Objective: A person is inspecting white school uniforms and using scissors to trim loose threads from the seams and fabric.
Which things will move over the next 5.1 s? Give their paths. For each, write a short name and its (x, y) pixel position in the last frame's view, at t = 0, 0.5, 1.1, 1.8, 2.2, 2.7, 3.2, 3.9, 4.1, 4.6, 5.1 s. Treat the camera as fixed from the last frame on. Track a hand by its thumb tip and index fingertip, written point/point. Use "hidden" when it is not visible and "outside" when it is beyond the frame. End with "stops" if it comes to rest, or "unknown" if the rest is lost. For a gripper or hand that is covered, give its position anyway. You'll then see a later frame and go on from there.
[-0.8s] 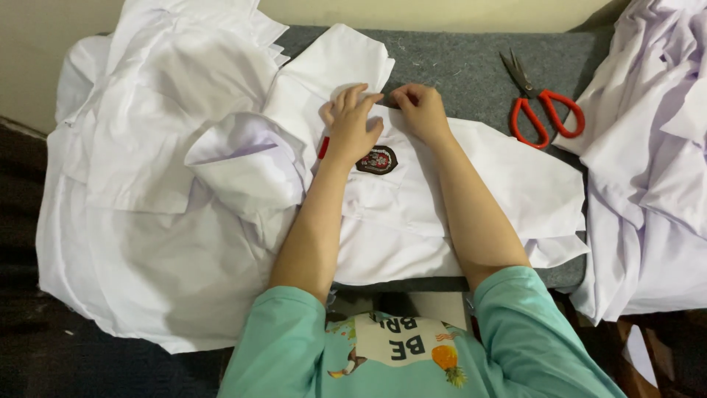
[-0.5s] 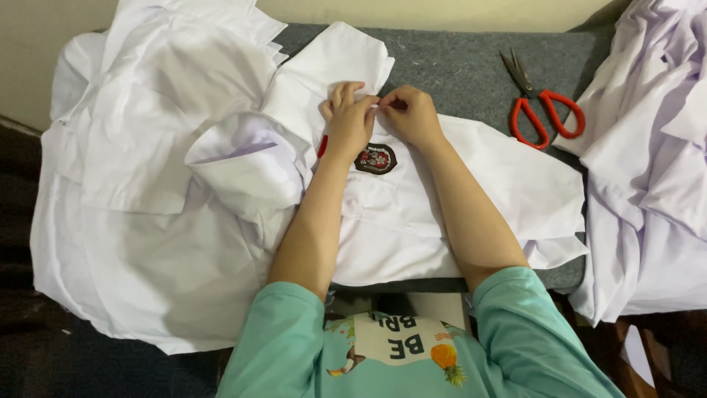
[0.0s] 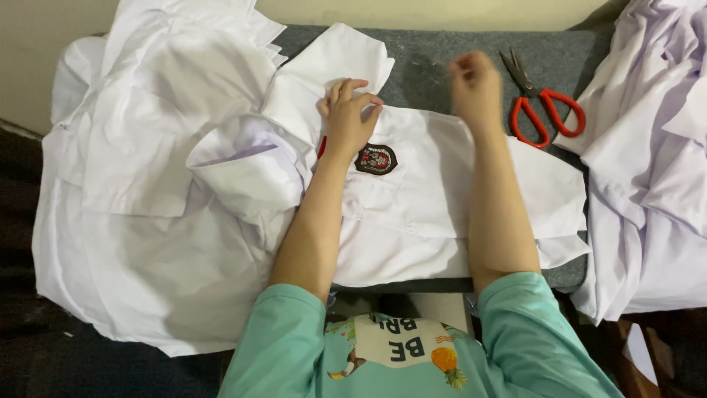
white uniform shirt with badge: (392, 193) (392, 192) (394, 190) (393, 190) (385, 184) (383, 191) (386, 187) (392, 174) (402, 178) (397, 188) (403, 182)
left hand: (379, 107)/(381, 110) (374, 98)/(375, 98) (411, 139)/(405, 109) (362, 107)/(360, 106) (325, 104)/(327, 93) (315, 116)/(329, 104) (329, 109)/(335, 100) (372, 96)/(364, 84) (300, 161)/(285, 141) (294, 215)/(272, 213) (185, 160)/(200, 160)
right hand: (454, 65)/(454, 68) (449, 102)/(450, 102) (450, 148)/(436, 147) (486, 142)/(492, 116) (521, 137)/(532, 139) (487, 237)/(482, 248) (545, 115)/(540, 118) (532, 102)/(550, 81) (546, 167)/(546, 164) (562, 224)/(585, 233) (627, 173)/(629, 189)

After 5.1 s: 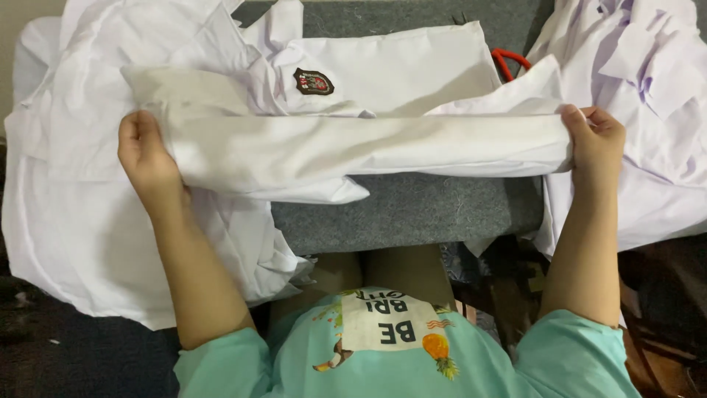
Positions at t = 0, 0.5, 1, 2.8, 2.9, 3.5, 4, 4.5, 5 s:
white uniform shirt with badge: (353, 122) (350, 138) (343, 152) (344, 48) (343, 52) (333, 105) (338, 114) stops
red-handled scissors: (506, 62) (506, 62) (506, 62) (506, 62) (506, 62) (506, 62) (506, 62) (494, 67) (494, 71)
left hand: (142, 115)/(158, 117) (214, 168)/(178, 131) (245, 205)/(234, 179) unknown
right hand: (567, 110)/(569, 125) (563, 136)/(558, 137) (569, 153)/(567, 127) (606, 25)/(621, 0) (594, 41)/(593, 25) (507, 164)/(502, 156) (510, 70)/(510, 56) (498, 73)/(511, 72) (507, 84)/(496, 65)

